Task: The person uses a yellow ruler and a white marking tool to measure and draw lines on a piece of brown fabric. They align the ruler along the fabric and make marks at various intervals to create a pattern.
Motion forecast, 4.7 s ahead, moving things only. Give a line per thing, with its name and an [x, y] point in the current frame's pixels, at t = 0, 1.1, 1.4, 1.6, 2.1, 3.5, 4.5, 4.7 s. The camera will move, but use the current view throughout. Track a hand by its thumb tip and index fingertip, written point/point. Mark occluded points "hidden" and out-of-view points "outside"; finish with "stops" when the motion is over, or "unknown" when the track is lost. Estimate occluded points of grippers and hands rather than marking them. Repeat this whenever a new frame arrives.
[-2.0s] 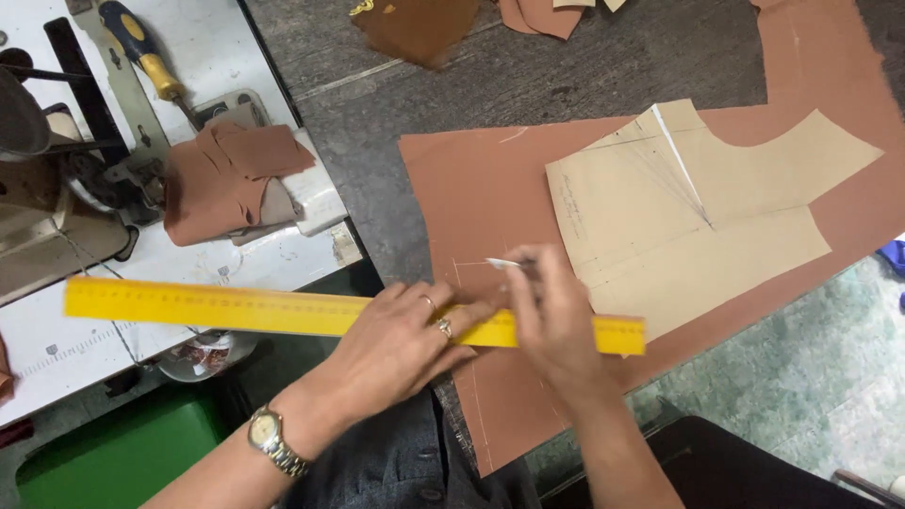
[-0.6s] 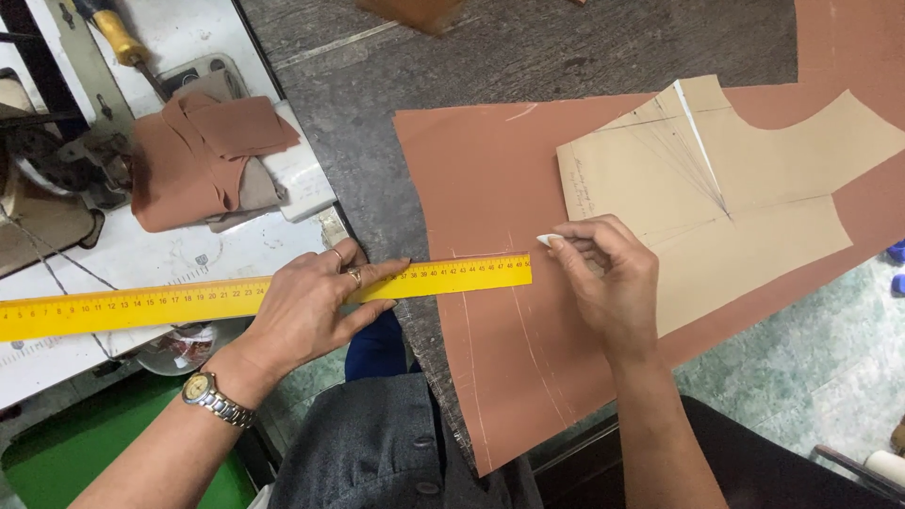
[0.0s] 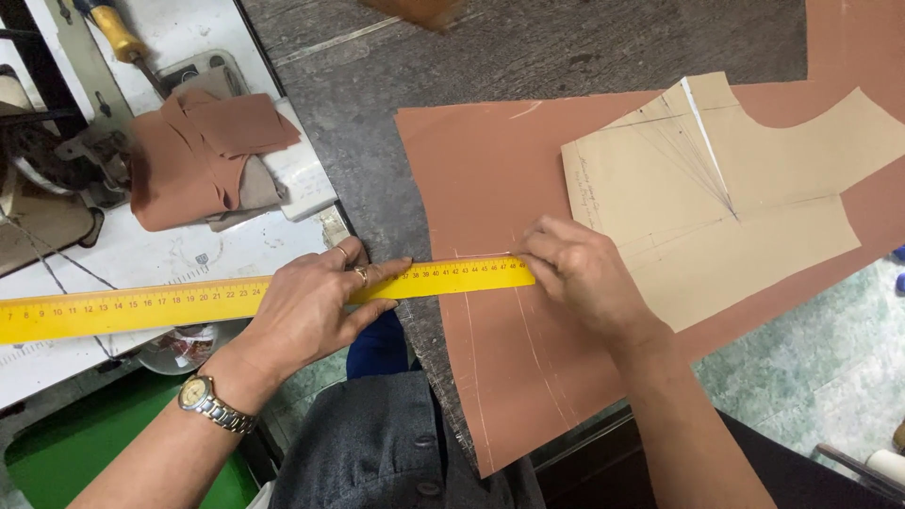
yellow ruler: [238, 298] [228, 297] [228, 295] [229, 295] [228, 295] [267, 318] [260, 453] [312, 278]
white tailor's chalk: [515, 253] [522, 251] [523, 251] [522, 251] [484, 254] [513, 374] [682, 189] [617, 191]
left hand: [388, 306]/[403, 268] [387, 307]/[401, 269] [387, 305]/[401, 267] [387, 305]/[403, 269] [386, 303]/[401, 266] [429, 371]/[425, 320] outside [326, 293]/[313, 281]
right hand: [515, 257]/[511, 259] [525, 257]/[526, 260] [523, 257]/[523, 257] [526, 257]/[523, 257] [488, 258]/[490, 263] [522, 377]/[513, 368] [682, 197]/[682, 174] [621, 199]/[631, 185]

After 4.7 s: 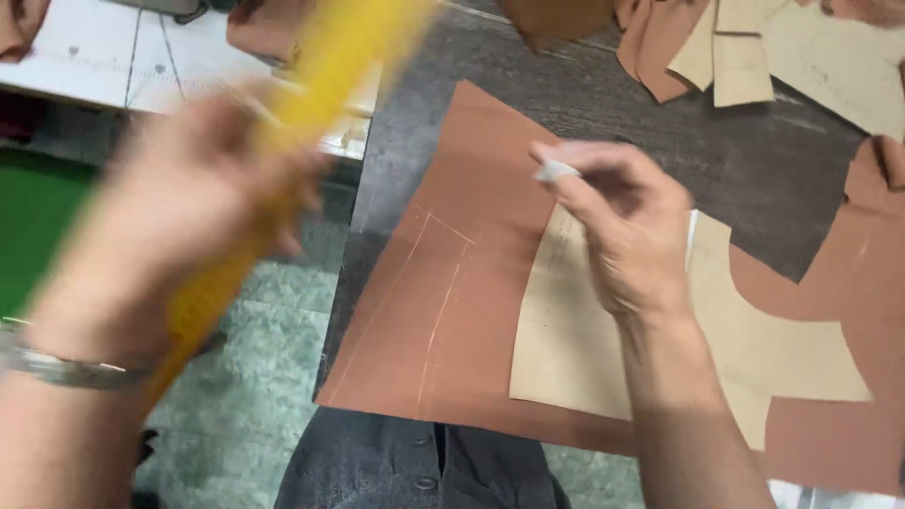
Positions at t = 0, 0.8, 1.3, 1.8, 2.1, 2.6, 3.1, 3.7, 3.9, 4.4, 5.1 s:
yellow ruler: [304, 106] [402, 227] [404, 223] [408, 225] [408, 226] [410, 229] [411, 230] [428, 242] stops
white tailor's chalk: [554, 171] [494, 144] [462, 153] [462, 167] [454, 178] [432, 194] [475, 213] [470, 204] [466, 205] [461, 206] [486, 223]
left hand: [305, 122]/[304, 114] [383, 261]/[387, 225] [385, 254]/[390, 222] [387, 256]/[393, 226] [387, 257]/[393, 226] [390, 259]/[399, 234] [391, 261]/[399, 233] [405, 275]/[412, 245] stops
right hand: [553, 179]/[567, 173] [494, 147]/[504, 135] [465, 156]/[470, 146] [460, 169]/[463, 159] [454, 179]/[452, 168] [438, 191]/[432, 188] [486, 211]/[477, 206] [479, 204]/[470, 195] [477, 204]/[467, 196] [473, 204]/[460, 196] [499, 221]/[490, 218]

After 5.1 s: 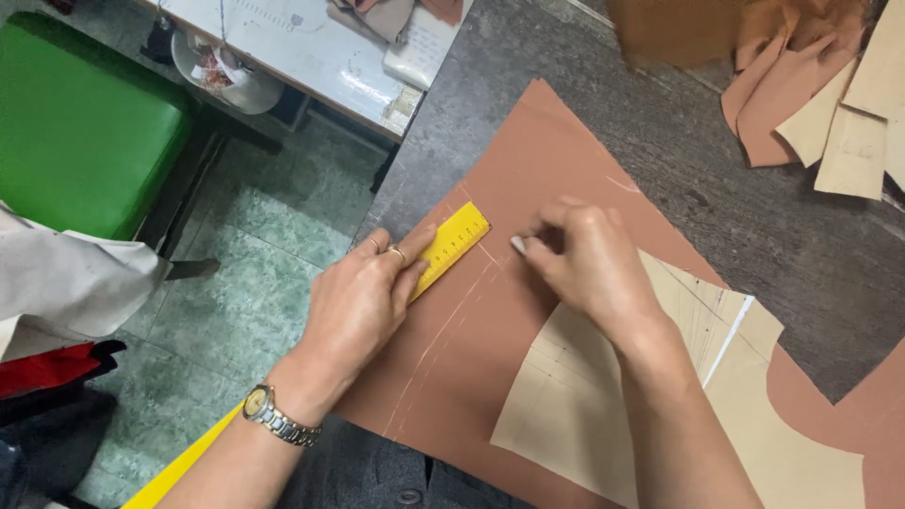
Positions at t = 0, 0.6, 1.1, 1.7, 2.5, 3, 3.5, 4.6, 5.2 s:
yellow ruler: [452, 242] [464, 257] [463, 257] [473, 264] [473, 261] [464, 258] [157, 239] [137, 395] [269, 477]
white tailor's chalk: [518, 245] [518, 227] [495, 225] [534, 237] [507, 235] [560, 272] [531, 266] [423, 247] [498, 196]
left hand: [417, 271]/[434, 246] [426, 286]/[440, 256] [428, 283]/[443, 257] [437, 291]/[450, 261] [438, 288]/[452, 261] [431, 280]/[439, 253] outside [296, 383]/[279, 311] [399, 384]/[389, 319]
right hand: [533, 246]/[524, 240] [533, 231]/[522, 220] [507, 225]/[499, 221] [549, 243]/[541, 233] [519, 237]/[514, 236] [566, 276]/[563, 260] [541, 269]/[545, 260] [436, 254]/[443, 257] [510, 190]/[511, 179]

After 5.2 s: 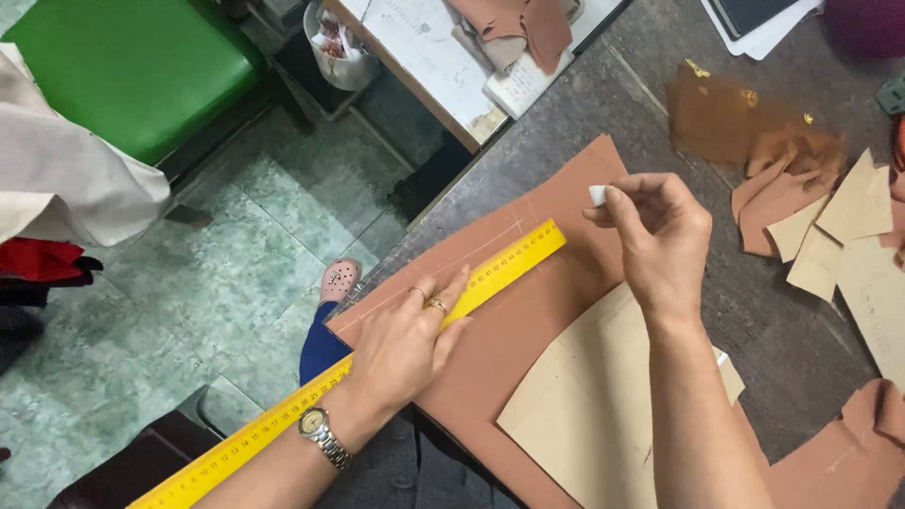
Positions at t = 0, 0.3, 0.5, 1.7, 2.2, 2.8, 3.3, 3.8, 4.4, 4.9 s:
yellow ruler: [332, 379] [344, 375] [346, 376] [343, 369] [342, 369] [260, 234] [352, 300] [438, 455] [404, 461] [416, 461]
white tailor's chalk: [598, 195] [593, 186] [585, 180] [526, 217] [545, 204] [523, 259] [549, 343] [478, 316] [340, 300] [334, 289]
left hand: [465, 328]/[467, 275] [467, 323]/[465, 270] [470, 318]/[466, 265] [464, 313]/[462, 265] [465, 311]/[461, 263] [408, 279]/[349, 217] [201, 244]/[238, 239] [379, 386]/[393, 405] [347, 393]/[347, 423] [368, 397]/[370, 425]
right hand: [610, 193]/[613, 185] [593, 193]/[601, 168] [586, 187]/[590, 170] [530, 219]/[530, 217] [555, 204]/[557, 204] [527, 267]/[535, 269] [555, 354]/[562, 350] [479, 320]/[490, 326] [341, 299]/[341, 297] [334, 290]/[333, 286]

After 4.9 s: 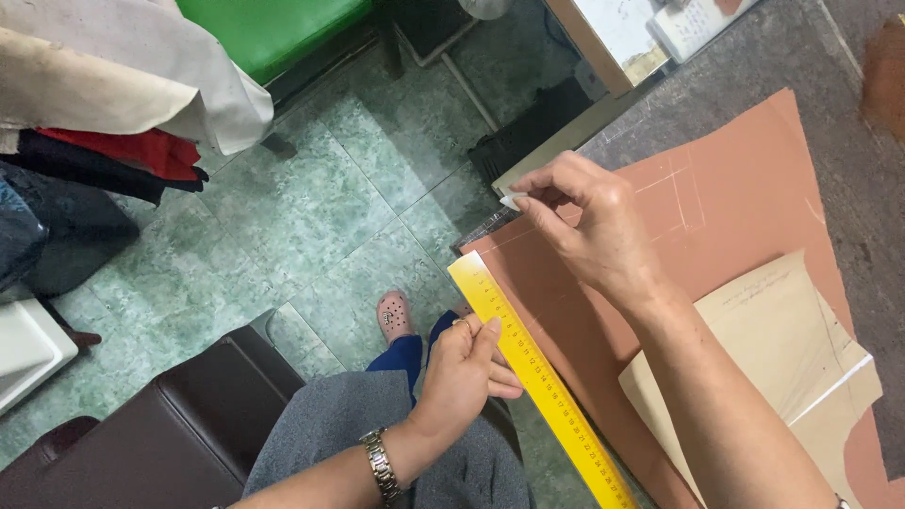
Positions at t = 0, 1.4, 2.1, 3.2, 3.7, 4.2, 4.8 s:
yellow ruler: [549, 393] [526, 396] [526, 397] [530, 397] [536, 398] [546, 396] [546, 393]
white tailor's chalk: [512, 199] [500, 211] [495, 214] hidden [503, 230] [511, 226] [520, 220]
right hand: [513, 200]/[512, 196] [503, 206]/[504, 204] [499, 209]/[498, 208] [488, 251]/[495, 258] [511, 233]/[503, 221] [517, 226]/[522, 226] [524, 220]/[523, 214]

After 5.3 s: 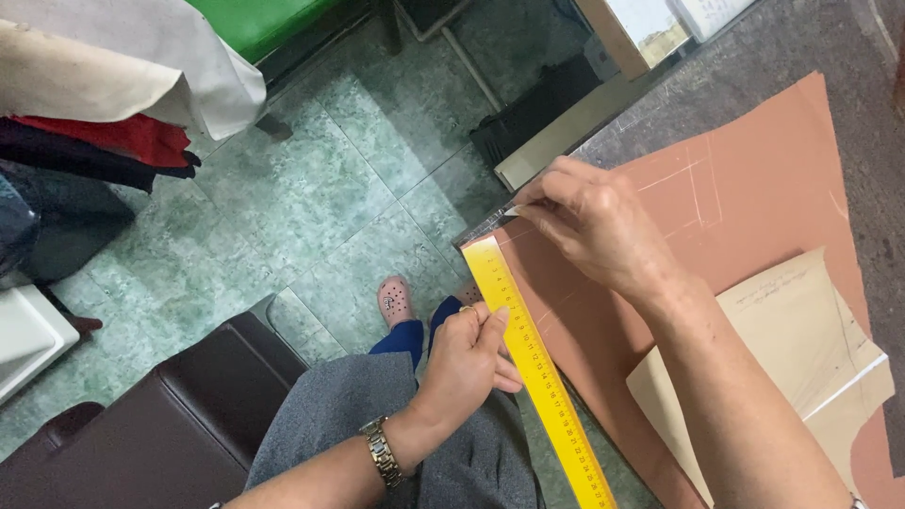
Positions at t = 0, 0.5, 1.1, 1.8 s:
white tailor's chalk: [513, 212] [501, 219] [494, 232] [537, 203]
right hand: [521, 210]/[527, 210] [508, 215]/[515, 216] [498, 231]/[504, 232] [540, 200]/[548, 204]

